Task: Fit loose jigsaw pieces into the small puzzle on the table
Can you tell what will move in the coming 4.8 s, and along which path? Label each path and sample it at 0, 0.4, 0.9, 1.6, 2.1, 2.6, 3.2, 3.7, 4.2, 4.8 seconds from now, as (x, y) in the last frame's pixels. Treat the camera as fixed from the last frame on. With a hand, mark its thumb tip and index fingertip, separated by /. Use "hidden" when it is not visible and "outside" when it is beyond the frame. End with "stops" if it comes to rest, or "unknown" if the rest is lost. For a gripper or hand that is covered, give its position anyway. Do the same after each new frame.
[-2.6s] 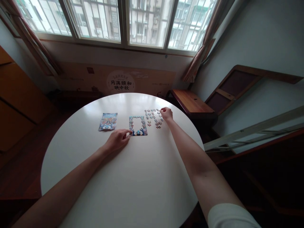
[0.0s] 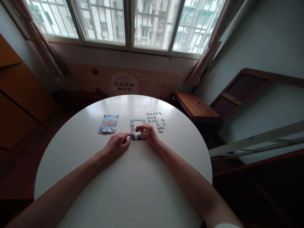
right hand: (138, 129)/(135, 129) (137, 131)/(134, 131) (140, 128)/(136, 128) (134, 134)/(137, 133) (137, 132)/(136, 132) (141, 129)/(139, 128) (134, 135)/(137, 133) stops

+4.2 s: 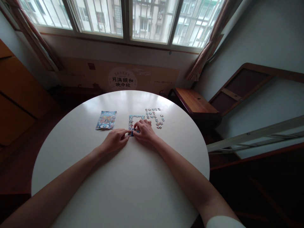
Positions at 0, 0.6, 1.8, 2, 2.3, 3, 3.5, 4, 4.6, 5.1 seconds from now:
right hand: (133, 131)/(135, 129) (134, 131)/(135, 128) (135, 126)/(133, 124) (134, 126)/(132, 126) (134, 128)/(132, 129) (134, 129)/(131, 129) (134, 130)/(132, 129) (134, 130)/(134, 130) (136, 129)/(133, 131) (138, 126)/(135, 129)

